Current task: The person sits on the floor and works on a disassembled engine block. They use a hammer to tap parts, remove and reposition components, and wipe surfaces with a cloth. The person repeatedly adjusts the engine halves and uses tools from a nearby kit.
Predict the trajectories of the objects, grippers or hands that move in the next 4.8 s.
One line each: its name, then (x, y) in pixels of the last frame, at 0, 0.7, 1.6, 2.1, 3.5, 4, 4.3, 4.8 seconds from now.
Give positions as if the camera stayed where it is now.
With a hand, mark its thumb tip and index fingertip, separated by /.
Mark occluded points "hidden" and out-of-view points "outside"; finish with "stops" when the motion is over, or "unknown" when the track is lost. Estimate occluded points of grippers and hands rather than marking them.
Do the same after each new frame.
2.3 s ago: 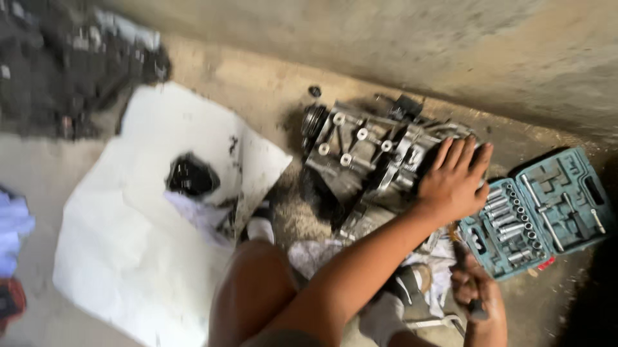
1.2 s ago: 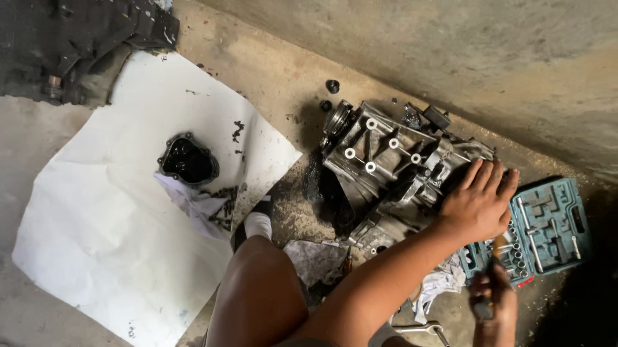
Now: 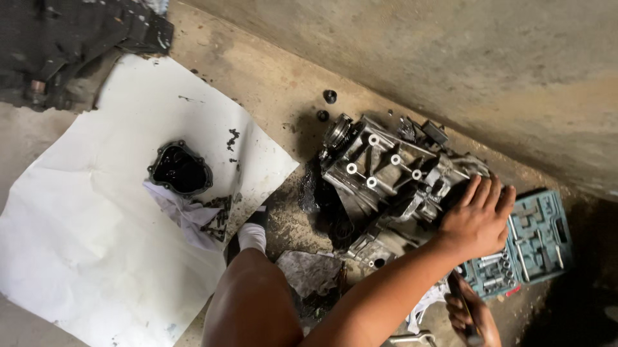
grey metal gearbox housing: (404, 193) (403, 195) (409, 198) (427, 215) hidden (387, 187) (387, 195) (384, 187)
orange-handled hammer: (458, 289) (483, 267) (470, 286) (458, 275) (514, 341) (453, 245) (460, 240) (460, 236)
left hand: (503, 222)/(507, 185) (497, 221)/(503, 184) (463, 209)/(472, 181) (454, 205)/(470, 180) unknown
right hand: (469, 283)/(460, 277) (476, 276)/(473, 274) (461, 288)/(460, 280) (443, 283)/(447, 273) (451, 344)/outside (409, 250)/(437, 257) (417, 241)/(443, 247) (422, 236)/(438, 242)

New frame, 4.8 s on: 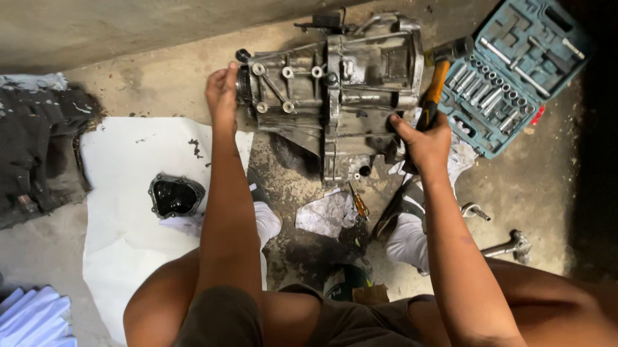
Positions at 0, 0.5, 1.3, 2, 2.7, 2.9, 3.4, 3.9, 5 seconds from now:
grey metal gearbox housing: (333, 96) (342, 94) (336, 103) (334, 99) (324, 100) (327, 103) (324, 106) stops
orange-handled hammer: (435, 92) (443, 87) outside (368, 175) (499, 167) outside outside outside outside
left hand: (232, 60)/(233, 66) (245, 67)/(251, 68) (242, 90)/(245, 88) (239, 89)/(244, 85) (232, 91)/(241, 86) (233, 93)/(239, 88) (231, 95)/(241, 91) stops
right hand: (395, 118)/(421, 112) (406, 114)/(430, 109) (598, 205)/(565, 191) (392, 196)/(384, 207) (491, 211)/(468, 223) (616, 235)/(542, 210) outside/(563, 223) outside/(573, 212) outside/(599, 233)

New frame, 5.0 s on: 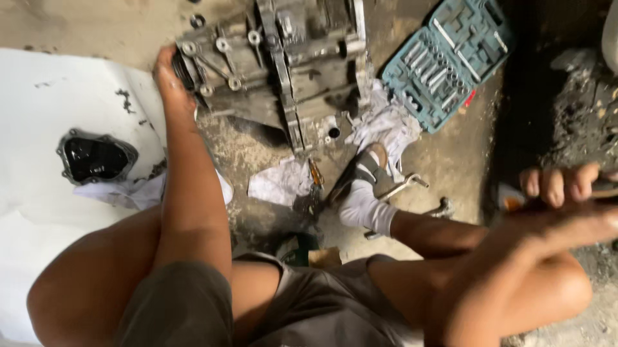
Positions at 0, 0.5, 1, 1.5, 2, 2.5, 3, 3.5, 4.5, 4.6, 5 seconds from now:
grey metal gearbox housing: (278, 63) (279, 64) (287, 65) (277, 60) (271, 64) (270, 83) (262, 70) (261, 79) (277, 74) stops
orange-handled hammer: (594, 191) (568, 190) (386, 143) (341, 133) (317, 148) (441, 193) (416, 110) (410, 110) (395, 109) stops
small amber-handled screwdriver: (315, 173) (315, 173) (315, 173) (315, 173) (315, 173) (315, 173) (315, 173) (315, 173) (337, 176) (348, 174) (317, 171)
left hand: (169, 38)/(185, 35) (168, 37)/(183, 33) (162, 34)/(181, 28) (165, 33)/(179, 34) (162, 35)/(178, 34) (160, 39)/(181, 32) (159, 40)/(177, 36) (159, 45)/(176, 41) (165, 41)/(178, 37) stops
right hand: (572, 175)/(523, 176) (549, 212)/(504, 196) (399, 186)/(385, 195) (345, 166)/(338, 177) (320, 177)/(314, 195) (427, 207)/(401, 219) (401, 130)/(414, 133) unknown

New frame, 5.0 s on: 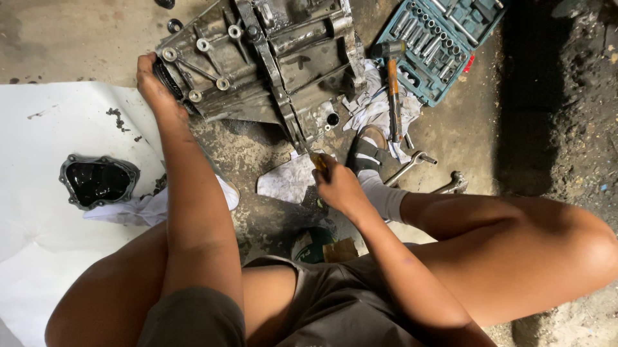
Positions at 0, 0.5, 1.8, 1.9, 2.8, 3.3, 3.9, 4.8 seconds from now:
grey metal gearbox housing: (266, 66) (269, 64) (271, 63) (271, 67) (268, 64) (267, 67) (275, 55) (276, 57)
small amber-handled screwdriver: (319, 162) (312, 153) (305, 141) (314, 141) (310, 126) (305, 122) (322, 125) hidden
left hand: (147, 50)/(159, 42) (146, 50)/(155, 40) (154, 49)/(163, 45) (155, 52)/(164, 48) (154, 54)/(160, 51) (150, 58)/(157, 59) (158, 52)/(166, 48) (165, 56)/(169, 57)
right hand: (319, 175)/(324, 156) (315, 176)/(323, 164) (320, 151)/(326, 153) (323, 154)/(328, 156) (320, 139)/(323, 131) (317, 144)/(320, 136) (323, 133)/(333, 128) (325, 56)/(323, 26)

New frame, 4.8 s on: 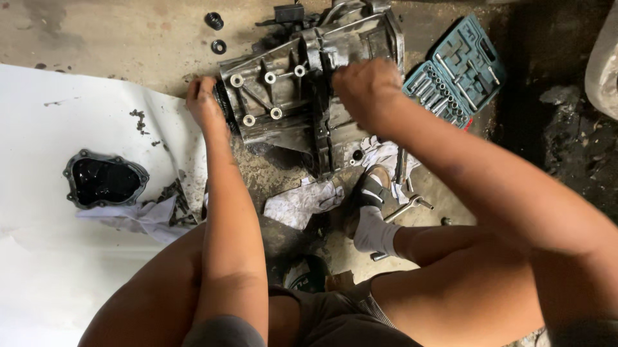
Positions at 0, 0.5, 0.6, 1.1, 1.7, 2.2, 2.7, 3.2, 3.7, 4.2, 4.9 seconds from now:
grey metal gearbox housing: (311, 94) (317, 96) (318, 94) (324, 96) (319, 97) (318, 95) (307, 91) (301, 90) (297, 95) (307, 91) (307, 95)
small amber-handled screwdriver: hidden hidden hidden hidden hidden hidden (446, 158) (404, 226) stops
left hand: (209, 76)/(212, 77) (214, 73)/(214, 73) (220, 75)/(215, 72) (225, 84)/(218, 79) (221, 93)/(216, 87) (216, 85)/(212, 84) (207, 74)/(203, 72) (200, 72)/(200, 68) (196, 83)/(197, 75) (198, 77)/(201, 75) (228, 120)/(248, 105)
right hand: (360, 104)/(364, 79) (357, 88)/(365, 88) (358, 80)/(369, 85) (362, 90)/(376, 85) (370, 95)/(373, 94) (370, 95)/(373, 93) (431, 160)/(443, 158) (382, 174)/(394, 156) (356, 133)/(366, 128) (382, 106)/(389, 102) (385, 110)/(393, 104)

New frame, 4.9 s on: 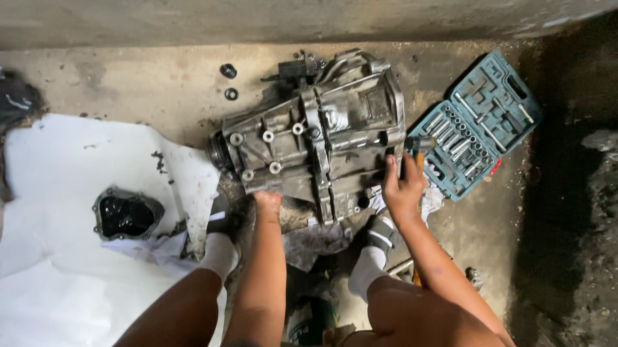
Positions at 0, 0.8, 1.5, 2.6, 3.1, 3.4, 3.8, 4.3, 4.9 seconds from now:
grey metal gearbox housing: (314, 140) (307, 150) (301, 174) (318, 163) (314, 163) (300, 152) (293, 148) (296, 148) (312, 161)
left hand: (239, 162)/(259, 146) (248, 150)/(270, 137) (247, 188)/(266, 172) (192, 185)/(214, 185) (229, 135)/(220, 128) (217, 128)/(212, 124) (217, 121)/(220, 117) (220, 117)/(224, 116) (231, 117)/(235, 111)
right hand: (392, 158)/(401, 152) (381, 188)/(388, 185) (377, 194)/(388, 198) (378, 115)/(402, 137) (370, 103)/(392, 123) (350, 84)/(369, 99) (334, 73)/(352, 79) (345, 79)/(370, 96) unknown

